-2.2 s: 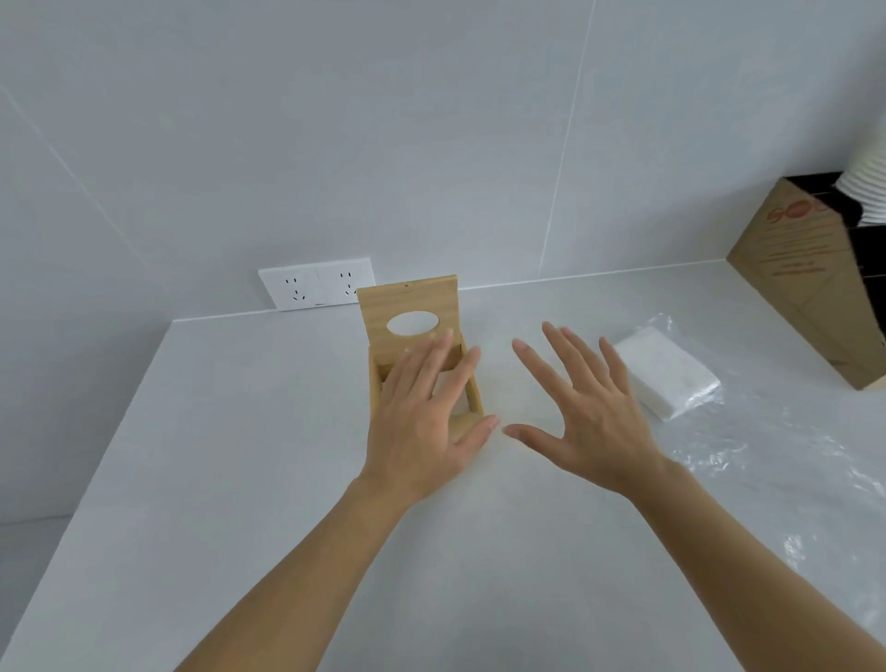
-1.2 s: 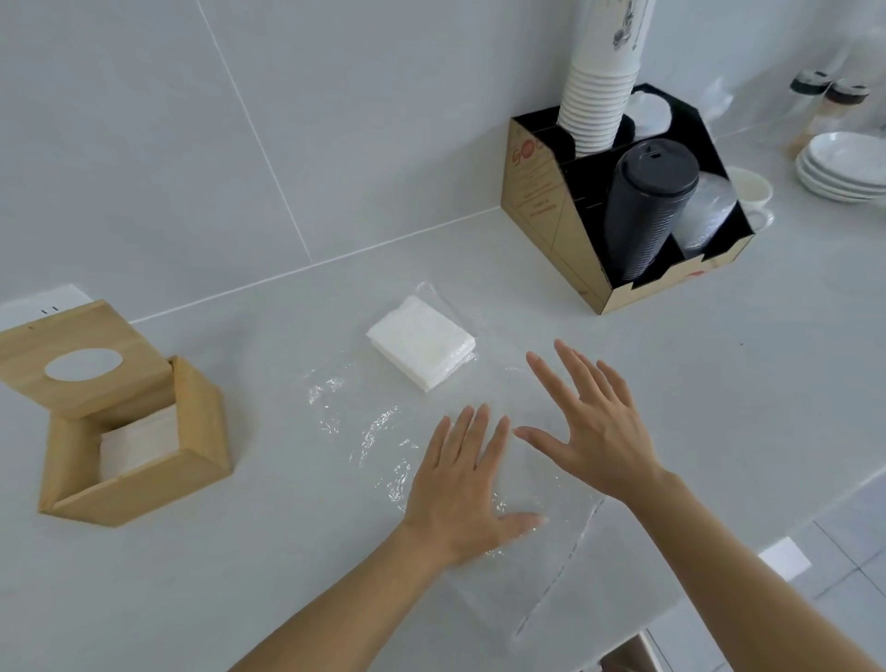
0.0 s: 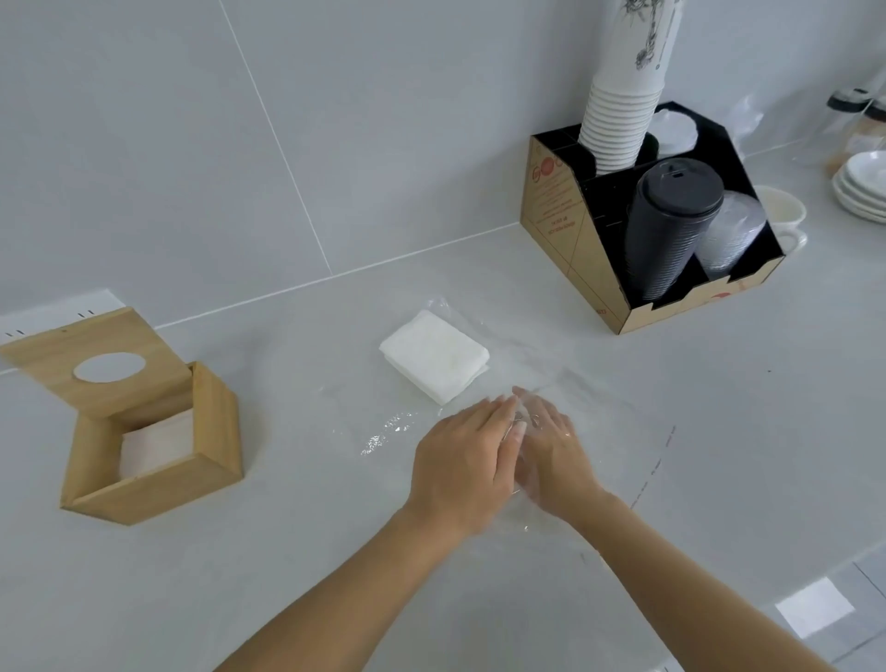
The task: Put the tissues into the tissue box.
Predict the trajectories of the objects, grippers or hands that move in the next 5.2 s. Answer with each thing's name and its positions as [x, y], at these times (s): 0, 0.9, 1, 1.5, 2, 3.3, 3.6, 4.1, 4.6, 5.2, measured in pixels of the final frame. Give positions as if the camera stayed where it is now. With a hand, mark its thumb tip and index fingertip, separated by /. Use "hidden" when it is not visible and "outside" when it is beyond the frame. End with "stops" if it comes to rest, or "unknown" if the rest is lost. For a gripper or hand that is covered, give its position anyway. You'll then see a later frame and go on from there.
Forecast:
stack of white tissues: [435, 356] [441, 354] [441, 353] [437, 353] [440, 352] [495, 383] [523, 405] [644, 450] [617, 397] [276, 434]
clear plastic bag: [498, 430] [492, 434] [489, 433] [490, 434] [494, 435] [437, 433] [429, 431] [430, 428] [434, 431] [478, 395]
left hand: [514, 424]/[512, 399] [411, 325]/[395, 311] [413, 328]/[397, 318] [408, 329]/[401, 328] [406, 333]/[403, 335] [437, 323]/[441, 298] [481, 378]/[482, 351] [483, 392]/[477, 354] [475, 358]/[473, 368] [222, 368]/[270, 416]
right hand: [501, 438]/[493, 396] [472, 377]/[469, 370] [459, 366]/[468, 364] [432, 354]/[445, 354] [428, 345]/[435, 348] [498, 384]/[498, 373] [525, 406]/[525, 392] [650, 454]/[652, 436] [634, 408]/[620, 376] [288, 437]/[278, 412]

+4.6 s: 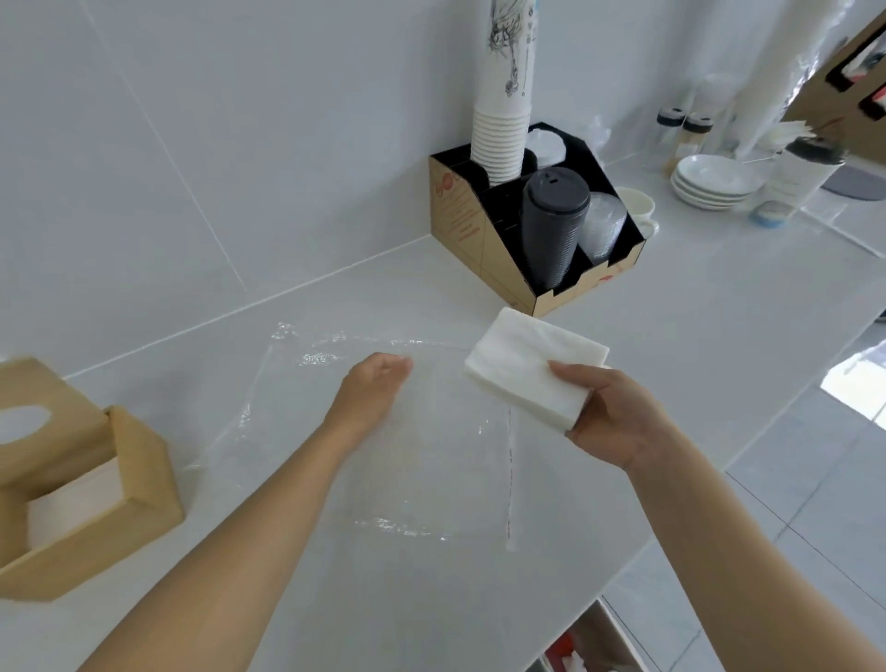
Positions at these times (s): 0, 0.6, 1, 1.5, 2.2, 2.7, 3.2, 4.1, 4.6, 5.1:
stack of white tissues: [534, 366] [4, 547] outside outside outside outside outside outside outside outside
clear plastic bag: [381, 436] [421, 394] stops
left hand: [410, 357]/[410, 367] [153, 398]/[212, 440] [42, 471]/[91, 463] outside/[4, 483] outside outside outside outside/[1, 505] [2, 501]/outside [16, 500]/[15, 484]
right hand: [548, 370]/[534, 349] [238, 451]/[222, 432] [98, 503]/[80, 480] [9, 505]/[15, 478] [58, 462]/[79, 444] [69, 453]/[102, 432] [76, 460]/[113, 416] [102, 473]/[106, 432] [101, 473]/[101, 439] [101, 488]/[79, 467]

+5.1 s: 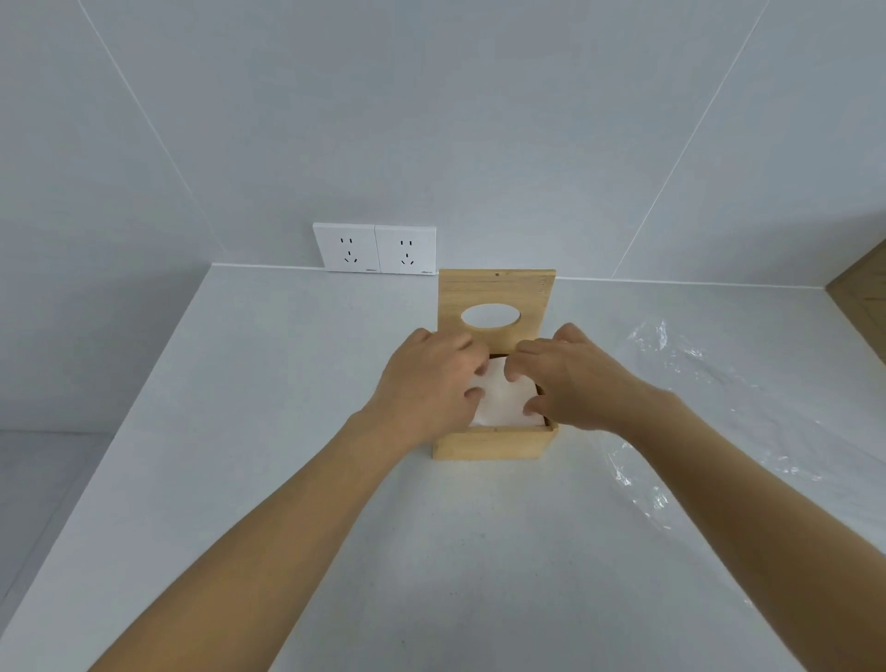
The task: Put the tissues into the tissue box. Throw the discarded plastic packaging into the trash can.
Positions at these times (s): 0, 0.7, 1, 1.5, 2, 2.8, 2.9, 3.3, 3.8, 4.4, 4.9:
wooden tissue box lid with oval hole: [491, 313] [491, 313] [491, 313] [491, 313] [491, 313] [494, 361] [494, 361] [491, 377] stops
left hand: [476, 379]/[476, 365] [445, 402]/[457, 386] [456, 401]/[460, 377] [468, 408]/[460, 385] [405, 297]/[430, 300] [468, 341]/[421, 325] [475, 359]/[438, 333] [479, 396]/[439, 334] [472, 406]/[440, 339] [502, 331]/[479, 288] [718, 480]/[700, 397]
right hand: [519, 401]/[507, 373] [530, 400]/[514, 381] [528, 398]/[517, 381] [519, 403]/[503, 373] [583, 293]/[541, 290] [542, 337]/[546, 323] [531, 348]/[522, 335] [522, 375]/[514, 339] [515, 384]/[519, 340] [592, 351]/[601, 313] [747, 452]/[768, 370]

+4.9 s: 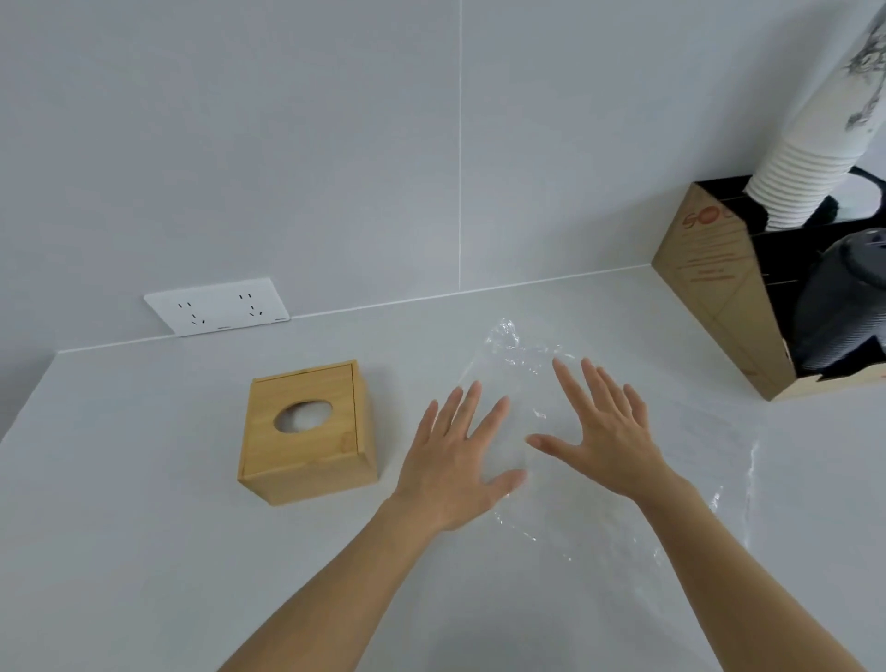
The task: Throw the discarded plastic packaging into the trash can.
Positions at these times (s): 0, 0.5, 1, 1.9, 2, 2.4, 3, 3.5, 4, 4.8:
clear plastic bag: [602, 478] [602, 458] [576, 435] [573, 412] [569, 420] [558, 484] outside outside outside outside
left hand: [523, 467]/[504, 391] [561, 467]/[523, 392] [507, 412]/[517, 426] [570, 404]/[490, 385] [560, 404]/[486, 381] [546, 451]/[542, 445] outside/[680, 649] outside outside outside
right hand: [532, 436]/[558, 355] [587, 443]/[608, 371] [588, 437]/[607, 370] [567, 431]/[582, 414] [570, 450]/[582, 432] [544, 541]/[545, 456] outside/[685, 662] outside outside outside

